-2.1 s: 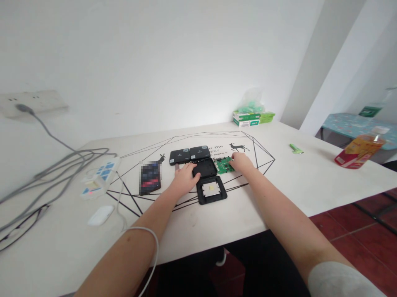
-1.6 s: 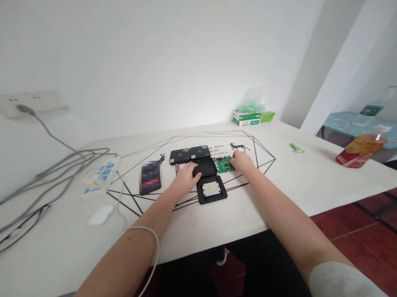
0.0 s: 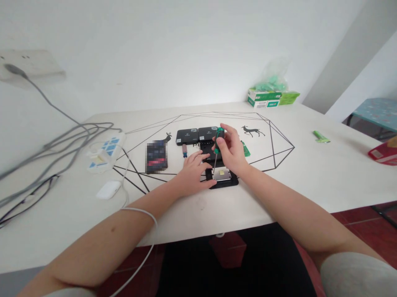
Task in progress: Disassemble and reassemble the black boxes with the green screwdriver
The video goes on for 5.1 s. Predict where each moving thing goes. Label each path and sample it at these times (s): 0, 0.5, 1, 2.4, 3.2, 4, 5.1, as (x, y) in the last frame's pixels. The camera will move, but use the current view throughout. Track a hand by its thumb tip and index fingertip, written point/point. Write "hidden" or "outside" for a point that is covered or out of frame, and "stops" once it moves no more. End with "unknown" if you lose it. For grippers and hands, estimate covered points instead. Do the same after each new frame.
right hand: (218, 139)/(219, 125) (214, 147)/(213, 131) (214, 149)/(213, 132) (211, 149)/(214, 138) (219, 140)/(215, 137) (220, 142)/(216, 136) (225, 138)/(221, 137)

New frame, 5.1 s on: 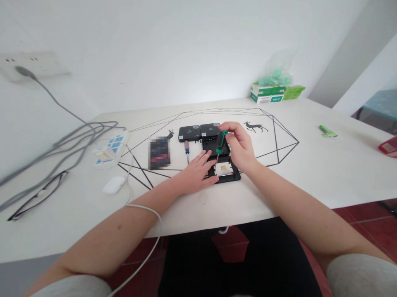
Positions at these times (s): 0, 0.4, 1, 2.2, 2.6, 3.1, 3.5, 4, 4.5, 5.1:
green and black screwdriver: (220, 145) (218, 146) (217, 145) (221, 145) (221, 146) (216, 145) (222, 138) (223, 138) (236, 133) (232, 138)
left hand: (218, 179)/(215, 162) (218, 179)/(216, 161) (218, 179)/(216, 162) (218, 179)/(215, 161) (218, 179)/(215, 162) (218, 179)/(217, 162) (213, 169)/(214, 167) (195, 149)/(197, 146) (208, 166)/(210, 157) (216, 183)/(217, 164)
right hand: (226, 132)/(222, 131) (213, 142)/(226, 135) (227, 133)/(219, 132) (215, 141)/(222, 131) (229, 136)/(218, 131) (213, 144)/(219, 128) (220, 137)/(228, 121) (221, 135)/(230, 121) (231, 129)/(237, 115) (228, 133)/(233, 119)

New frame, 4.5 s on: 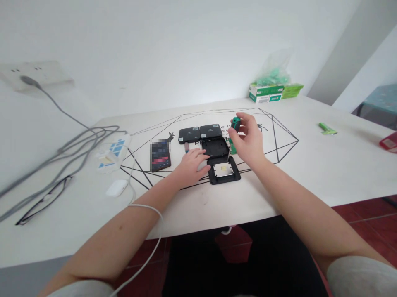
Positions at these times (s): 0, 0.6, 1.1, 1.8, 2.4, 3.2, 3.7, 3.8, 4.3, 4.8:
green and black screwdriver: (234, 133) (231, 138) (230, 139) (231, 143) (230, 141) stops
left hand: (208, 166)/(210, 158) (216, 183)/(217, 164) (216, 185)/(218, 164) (218, 185)/(221, 161) (221, 185)/(225, 164) (216, 182)/(218, 166) stops
right hand: (229, 130)/(235, 116) (226, 133)/(230, 120) (225, 134)/(228, 122) (224, 132)/(230, 130) (231, 128)/(227, 129) (232, 127)/(229, 127) (235, 123)/(230, 127) (236, 122)/(231, 125) (232, 127)/(232, 124) (235, 125)/(227, 126)

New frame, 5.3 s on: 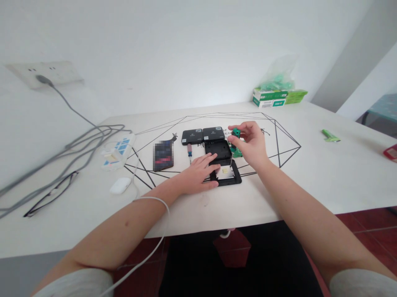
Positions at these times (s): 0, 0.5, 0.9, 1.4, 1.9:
right hand: (229, 136)/(238, 130) (243, 133)/(238, 129) (241, 129)/(240, 129) (239, 133)/(238, 129) (241, 130)/(239, 129)

